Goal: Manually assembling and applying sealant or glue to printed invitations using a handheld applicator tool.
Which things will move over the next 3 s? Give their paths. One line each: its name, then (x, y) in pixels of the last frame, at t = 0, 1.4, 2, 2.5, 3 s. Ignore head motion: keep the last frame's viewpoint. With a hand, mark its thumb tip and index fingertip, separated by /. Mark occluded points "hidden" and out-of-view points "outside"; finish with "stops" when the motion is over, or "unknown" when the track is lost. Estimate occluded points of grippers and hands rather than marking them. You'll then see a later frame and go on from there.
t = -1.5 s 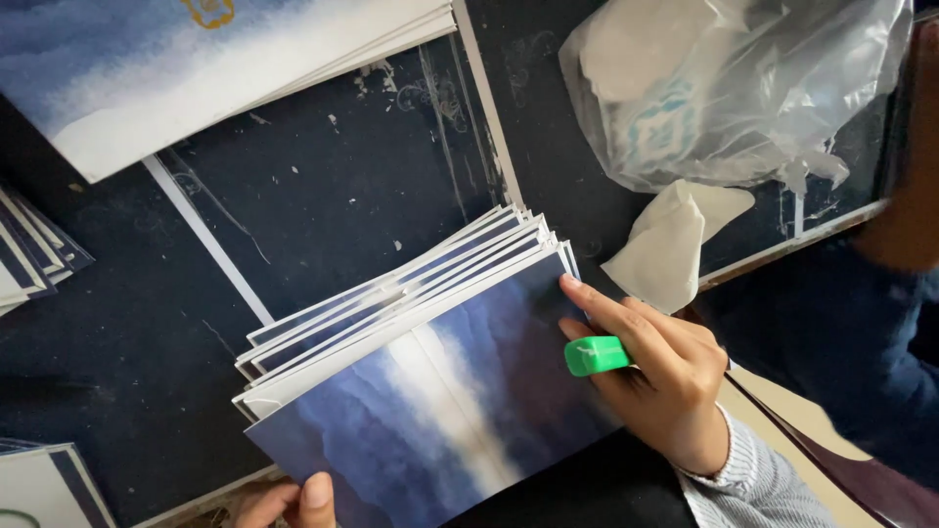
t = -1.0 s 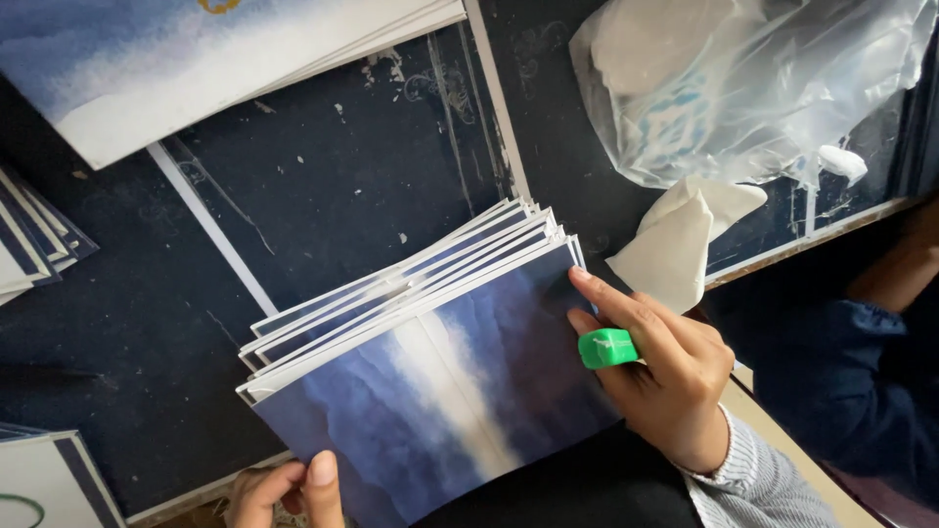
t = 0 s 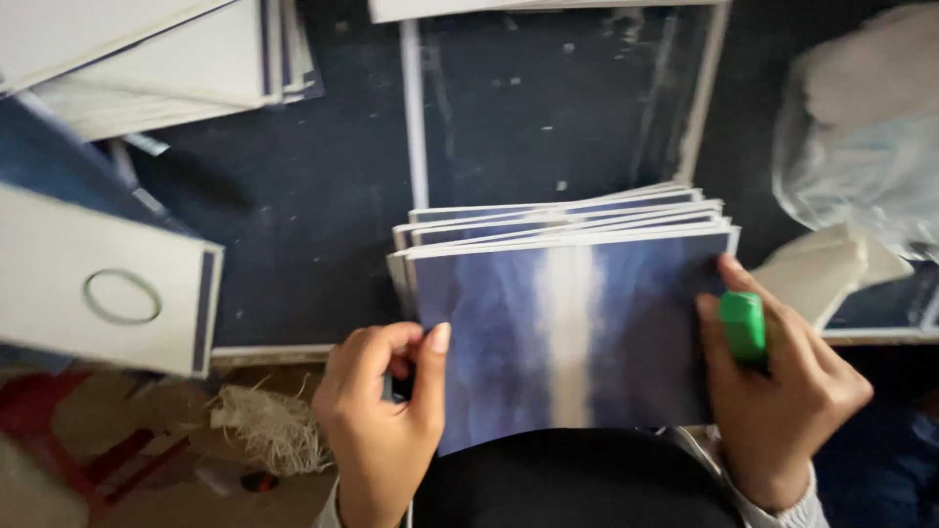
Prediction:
green applicator tool: (742, 326) (810, 368) (700, 408) (459, 388) (394, 445)
blue gatefold invitation: (569, 337) (547, 315) (544, 311) (551, 300) (558, 314)
left hand: (436, 330)/(424, 344) (483, 356)/(409, 345) (488, 362)/(406, 343) (471, 425)/(410, 410) (341, 465)/(326, 390)
right hand: (714, 288)/(731, 275) (712, 376)/(726, 376) (703, 384)/(689, 381) (522, 350)/(459, 371) (429, 429)/(377, 431)

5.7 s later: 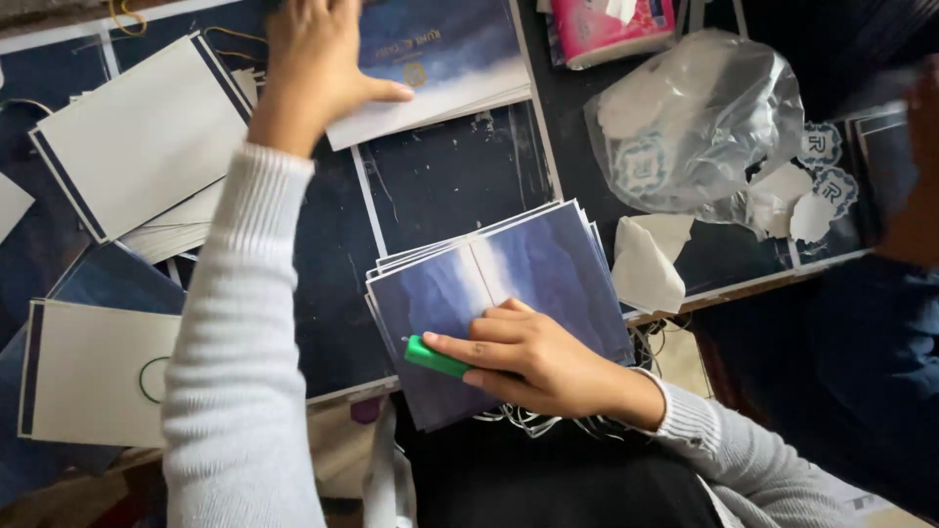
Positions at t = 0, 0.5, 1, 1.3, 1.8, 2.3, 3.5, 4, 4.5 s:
green applicator tool: (437, 358) (435, 356) (656, 413) (499, 345) (511, 334) (424, 526) (622, 423) (763, 438) (697, 381)
blue cover board with brown back: (428, 66) (461, 151) (509, 276) (510, 311) stops
blue gatefold invitation: (139, 135) (139, 135) (139, 135) (139, 135) (115, 144) (419, 277) outside (483, 337) (667, 262)
right hand: (467, 377)/(428, 337) (466, 377)/(430, 335) (644, 456)/(640, 380) (490, 359)/(491, 313) (514, 341)/(501, 303) (408, 452)/(419, 426) (605, 449)/(608, 437) (706, 474)/(707, 356) (897, 278)/(927, 228)

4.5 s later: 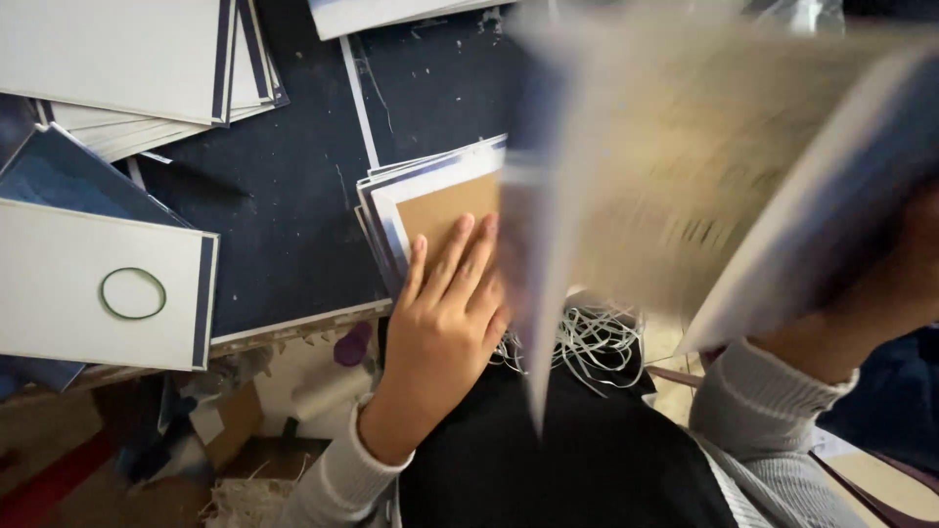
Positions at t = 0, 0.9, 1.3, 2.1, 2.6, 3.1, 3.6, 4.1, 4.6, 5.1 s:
green applicator tool: (731, 288) (642, 230) (633, 227) (642, 232) (661, 213) (641, 210) (635, 206) (640, 206) (622, 206) (612, 207)
blue gatefold invitation: (690, 183) (504, 219) (497, 225) (493, 208) (501, 218) (517, 198) (498, 219) (494, 220) (499, 200) (504, 213)
left hand: (506, 294)/(496, 290) (393, 293)/(377, 321) (384, 308)/(367, 337) (403, 246)/(390, 271) (412, 248)/(388, 278) (454, 227)/(431, 266) (401, 242)/(390, 279) (400, 246)/(384, 282) (407, 249)/(390, 282) (418, 248)/(386, 286)
right hand: outside (609, 200)/(617, 158) (602, 200)/(609, 160) (607, 206)/(612, 177) (610, 193)/(621, 163) (604, 190)/(612, 164) (597, 189)/(607, 164) (597, 189)/(607, 161) (603, 190)/(603, 150) (632, 221)/(603, 150)

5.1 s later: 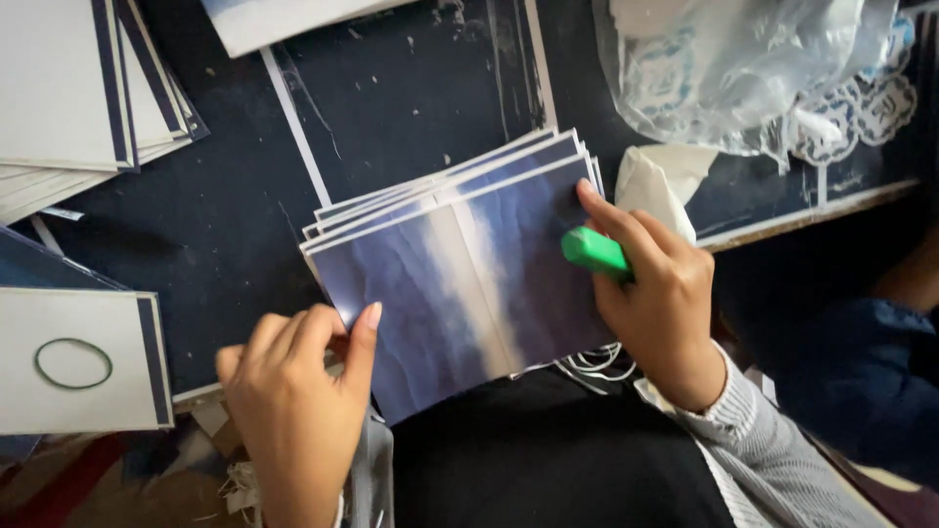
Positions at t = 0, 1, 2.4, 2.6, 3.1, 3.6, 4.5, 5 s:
green applicator tool: (596, 252) (598, 237) (514, 286) (597, 260) (667, 240) (367, 271) (868, 201) (397, 308)
blue gatefold invitation: (467, 286) (450, 267) (417, 285) (416, 271) (473, 260) (488, 238) (530, 251) (470, 287)
blue cover board with brown back: (291, 19) (291, 19) (291, 19) (291, 19) (291, 19) (291, 19) (291, 19) outside
left hand: (377, 310)/(344, 359) (395, 369)/(392, 343) (375, 385)/(320, 384) (364, 378)/(317, 380) (377, 355)/(339, 359) (377, 360)/(346, 339) (422, 322)/(399, 291) unknown
right hand: (619, 263)/(583, 190) (624, 230)/(580, 215) (484, 342)/(541, 266) (538, 319)/(622, 246) (649, 272)/(710, 254) (415, 327)/(390, 266) (859, 229)/(821, 209) (436, 329)/(387, 287)

